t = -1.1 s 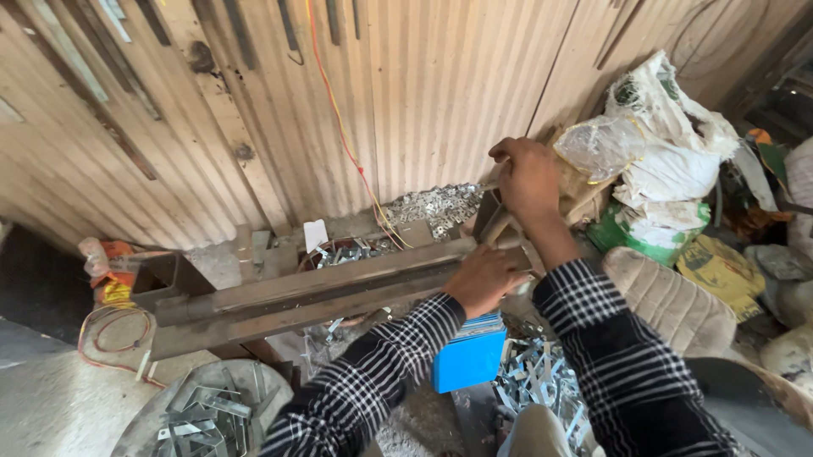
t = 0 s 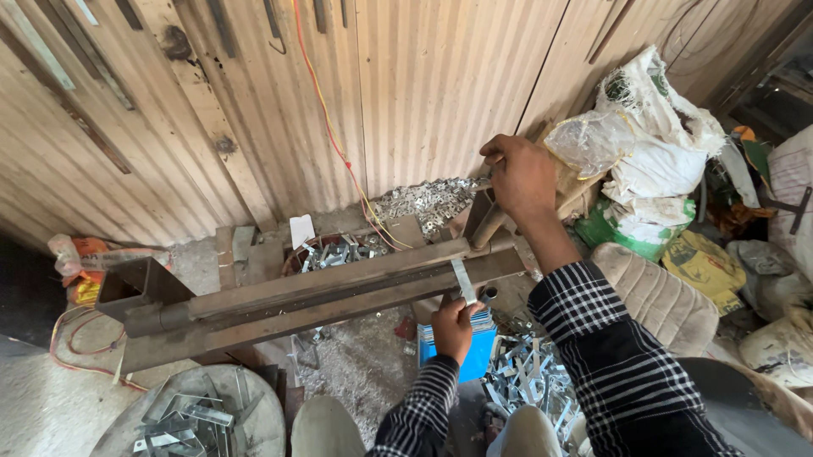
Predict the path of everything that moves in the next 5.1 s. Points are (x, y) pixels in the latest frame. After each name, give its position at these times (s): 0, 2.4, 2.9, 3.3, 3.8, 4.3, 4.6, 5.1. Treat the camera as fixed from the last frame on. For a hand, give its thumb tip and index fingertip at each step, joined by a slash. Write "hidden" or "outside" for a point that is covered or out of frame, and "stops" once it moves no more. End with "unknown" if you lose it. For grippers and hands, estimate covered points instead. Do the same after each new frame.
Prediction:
steel bending lever handle: (495, 216) hidden hidden hidden (500, 216) (499, 214) (504, 239) (517, 307)
galvanized metal strip: hidden hidden hidden outside (447, 328) (470, 280) (466, 283) (474, 289)
left hand: (469, 306)/(475, 307) outside outside outside (456, 366)/(462, 362) (475, 306)/(485, 304) (477, 304)/(486, 301) (481, 346)/(494, 331)

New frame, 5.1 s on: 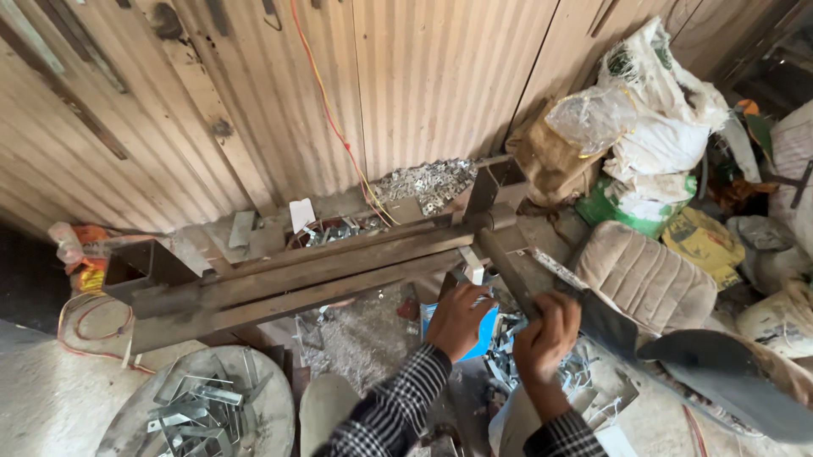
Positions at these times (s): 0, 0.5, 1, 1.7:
steel bending lever handle: (511, 277) (501, 193) (500, 197) (513, 266)
left hand: (478, 318)/(491, 303) (534, 290)/(535, 287) (488, 295)/(491, 292) (479, 284)/(474, 282)
right hand: (545, 318)/(539, 299) (504, 131)/(496, 127) (504, 133)/(496, 130) (547, 301)/(536, 286)

